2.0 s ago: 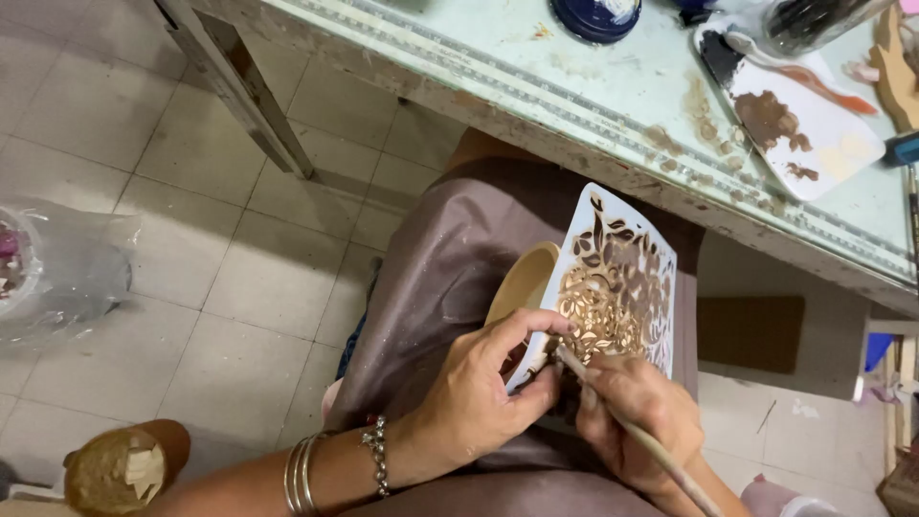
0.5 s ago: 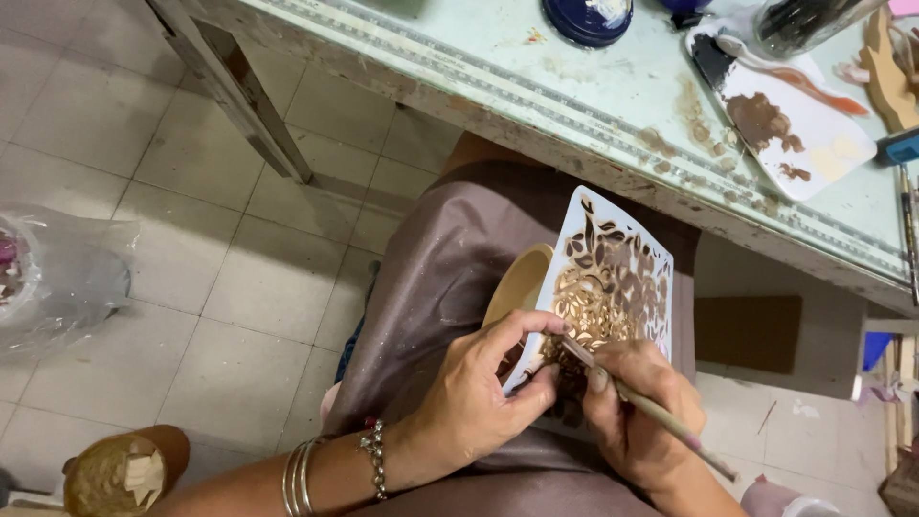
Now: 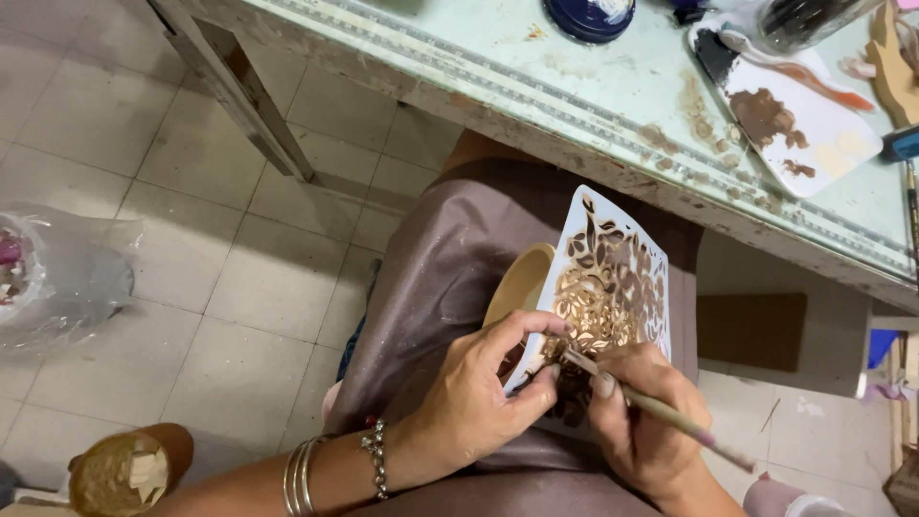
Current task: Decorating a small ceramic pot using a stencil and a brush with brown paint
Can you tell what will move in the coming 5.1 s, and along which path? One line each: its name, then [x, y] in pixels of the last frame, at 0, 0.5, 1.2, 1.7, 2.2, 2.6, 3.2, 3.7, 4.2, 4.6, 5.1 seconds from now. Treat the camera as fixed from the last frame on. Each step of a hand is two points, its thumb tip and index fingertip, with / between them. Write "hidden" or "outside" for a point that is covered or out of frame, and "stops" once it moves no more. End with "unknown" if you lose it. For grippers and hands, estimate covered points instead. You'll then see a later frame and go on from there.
small beige ceramic pot: [550, 302] [551, 303] [552, 303] [553, 302] [548, 302] [544, 303] [545, 303] [537, 303] [530, 305] stops
wooden-handled stencil brush: [653, 408] [656, 404] [646, 428] [658, 426] [645, 444] [609, 452] [597, 457] [593, 457] [590, 457] [591, 456] [567, 458]
right hand: [603, 381]/[614, 370] [608, 378]/[619, 367] [601, 394]/[612, 385] [612, 396]/[624, 385] [595, 405]/[606, 394] [572, 420]/[578, 406] [564, 427]/[578, 409] [560, 421]/[578, 408] [563, 421]/[577, 416] [564, 431]/[583, 416] [543, 435]/[554, 428]

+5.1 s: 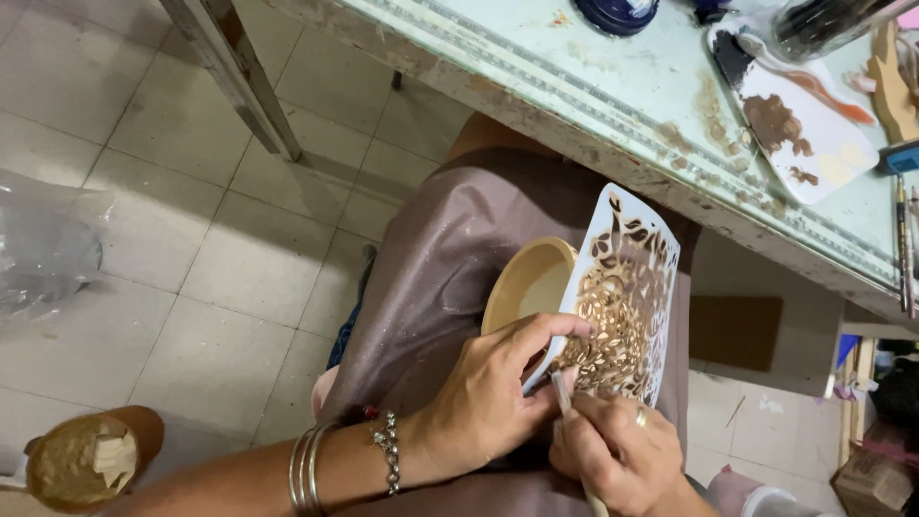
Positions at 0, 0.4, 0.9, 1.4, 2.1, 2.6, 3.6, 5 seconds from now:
small beige ceramic pot: [554, 299] [557, 299] [570, 299] [578, 298] stops
floral plastic stencil sheet: [615, 306] [617, 306] [623, 306] [630, 308] [628, 309] [627, 310] [628, 308] [639, 314]
wooden-handled stencil brush: [582, 452] [582, 452] [713, 432] [694, 378] [698, 367] [696, 370] [664, 408] [726, 416]
right hand: [557, 429]/[570, 422] [560, 430]/[573, 423] [666, 395]/[635, 404] [644, 360]/[652, 350] [653, 353]/[646, 351] [646, 355]/[643, 359] [620, 373]/[625, 358] [676, 386]/[681, 394]

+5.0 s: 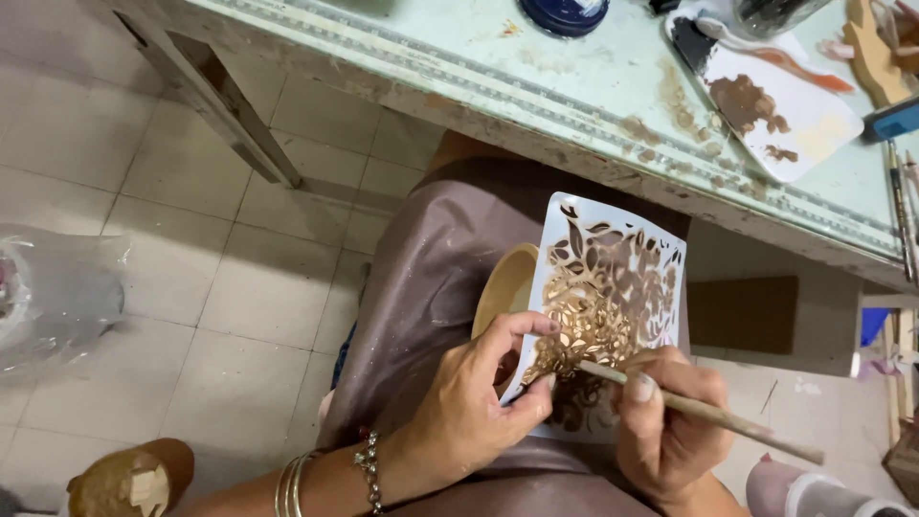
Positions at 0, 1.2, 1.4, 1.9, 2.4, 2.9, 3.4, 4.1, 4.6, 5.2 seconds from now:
small beige ceramic pot: [543, 304] [538, 304] [538, 303] [541, 303] [548, 302] [559, 309] [563, 310] [570, 316] [589, 334] [569, 328]
floral plastic stencil sheet: [600, 312] [597, 310] [595, 309] [599, 309] [602, 311] [600, 316] [616, 317] [671, 326] [867, 416] [853, 347]
wooden-handled stencil brush: [689, 408] [624, 450] [630, 443] [619, 447] [771, 427] [747, 331] [750, 324] [823, 370] hidden hidden
left hand: [546, 386]/[551, 330] [538, 387]/[545, 327] [536, 388]/[545, 328] [538, 387]/[548, 327] [539, 381]/[542, 323] [538, 381]/[540, 323] [542, 381]/[541, 324] [588, 431]/[528, 293] [574, 387]/[565, 334] [534, 357]/[522, 371]
right hand: [639, 381]/[645, 388] [583, 416]/[584, 404] [587, 406]/[595, 393] [578, 415]/[570, 404] [736, 401]/[751, 390] [729, 309]/[731, 307] [702, 319]/[743, 304] [764, 327]/[819, 335] [905, 357]/[887, 352] [894, 337]/[872, 318]

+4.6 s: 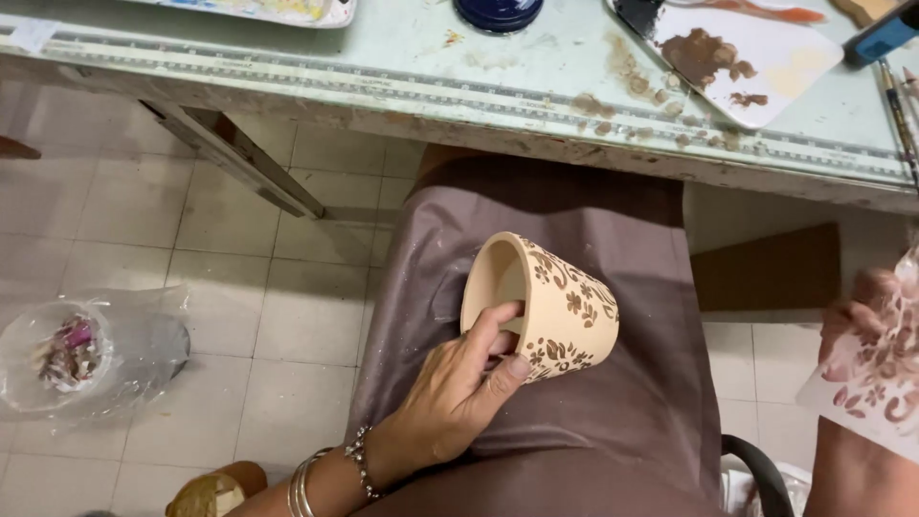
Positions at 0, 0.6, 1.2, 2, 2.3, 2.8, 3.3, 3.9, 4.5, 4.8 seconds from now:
small beige ceramic pot: [543, 309] [537, 307] [520, 306] [531, 292] [535, 298] [537, 302] [539, 303] [533, 300] [515, 288] [506, 300]
floral plastic stencil sheet: [883, 359] [846, 288] [781, 253] [688, 282] [679, 284] [706, 277] [677, 286] [653, 296] [665, 293] [662, 292]
wooden-handled stencil brush: hidden hidden hidden [848, 323] [842, 319] [878, 345] [848, 323] [830, 324] stops
left hand: [524, 358]/[529, 313] [503, 338]/[501, 354] [461, 305]/[493, 296] [484, 314]/[505, 291] [490, 318]/[512, 299] [488, 317]/[515, 303] [491, 319]/[519, 303] [488, 316]/[511, 298] [451, 300]/[475, 267] [444, 290]/[478, 274]
right hand: [918, 291]/[892, 288] [883, 271]/[865, 255] [876, 268]/[870, 303] [785, 277]/[848, 288] [777, 277]/[843, 290] [822, 281]/[872, 278] [784, 280]/[849, 291] [768, 285]/[830, 293] stops

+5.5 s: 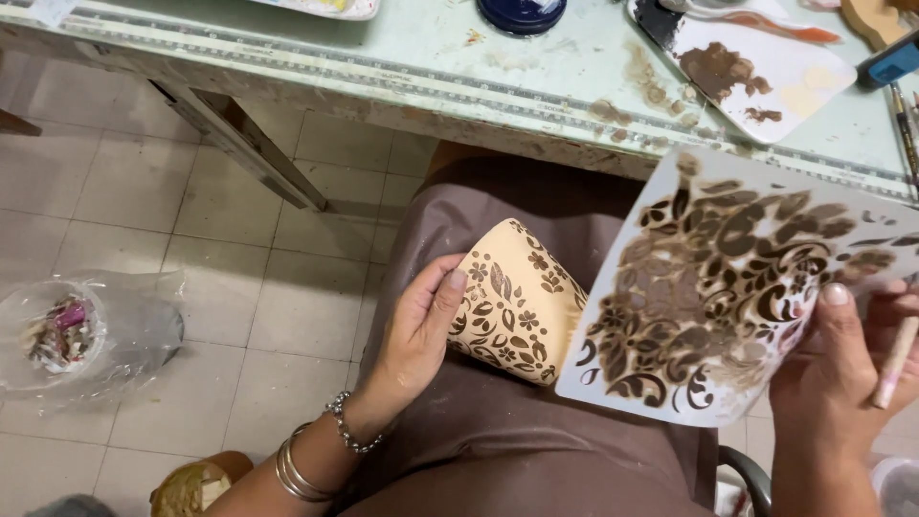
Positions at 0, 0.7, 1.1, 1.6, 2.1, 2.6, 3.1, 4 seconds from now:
small beige ceramic pot: [515, 304] [498, 294] [507, 280] [494, 285] [497, 294] [513, 307] [495, 304] [473, 290]
floral plastic stencil sheet: [722, 287] [736, 278] [673, 269] [643, 269] [640, 271] [596, 259] [534, 264] [502, 242]
wooden-handled stencil brush: [896, 362] [900, 396] [849, 322] [815, 282] [829, 214] [684, 137] [670, 215] [584, 362]
left hand: [459, 280]/[485, 267] [447, 260]/[460, 242] [484, 225]/[502, 212] [481, 221]/[502, 215] [432, 230]/[495, 224] [464, 295]/[509, 231] [490, 304]/[493, 247] [480, 299]/[408, 178]
right hand: [840, 296]/[887, 295] [857, 291]/[855, 256] [793, 266]/[840, 264] [755, 250]/[810, 256] [759, 220]/[814, 207] [644, 177]/[655, 145] [643, 217]/[613, 196] [554, 364]/[546, 355]

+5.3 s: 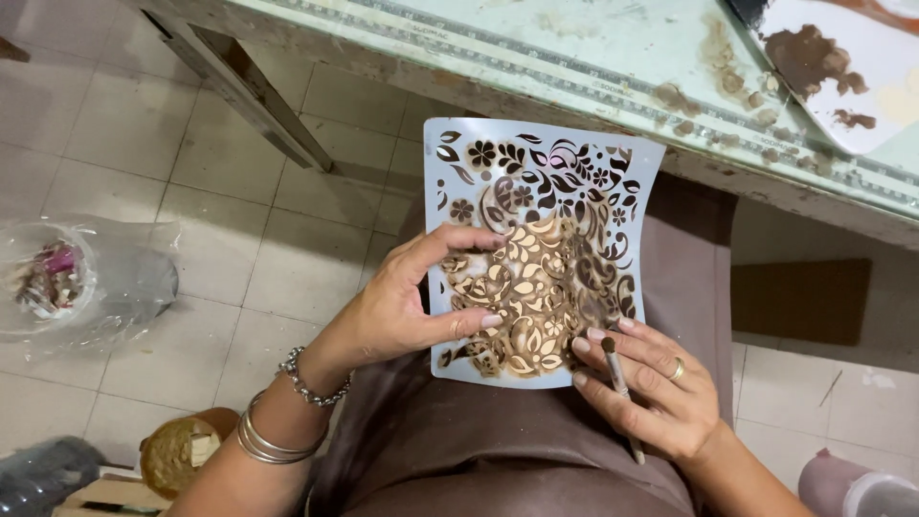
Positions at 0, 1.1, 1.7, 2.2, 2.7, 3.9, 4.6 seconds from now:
small beige ceramic pot: [520, 299] [516, 299] [520, 297] [519, 297] [519, 299] [517, 300] [489, 300]
floral plastic stencil sheet: [536, 254] [532, 253] [528, 253] [528, 252] [522, 254] [526, 255] [482, 255]
wooden-handled stencil brush: [623, 399] [628, 398] [627, 385] [626, 383] [624, 386] [630, 397] [611, 372]
left hand: [487, 314]/[495, 245] [488, 317]/[496, 250] [486, 314]/[493, 259] [487, 316]/[493, 261] [484, 320]/[490, 265] [486, 322]/[490, 267] [466, 333]/[457, 280]
right hand: [595, 388]/[577, 381] [596, 390]/[582, 376] [584, 376]/[582, 369] [586, 375]/[583, 367] [585, 381]/[578, 370] [591, 376]/[588, 380] [540, 387]/[569, 360]

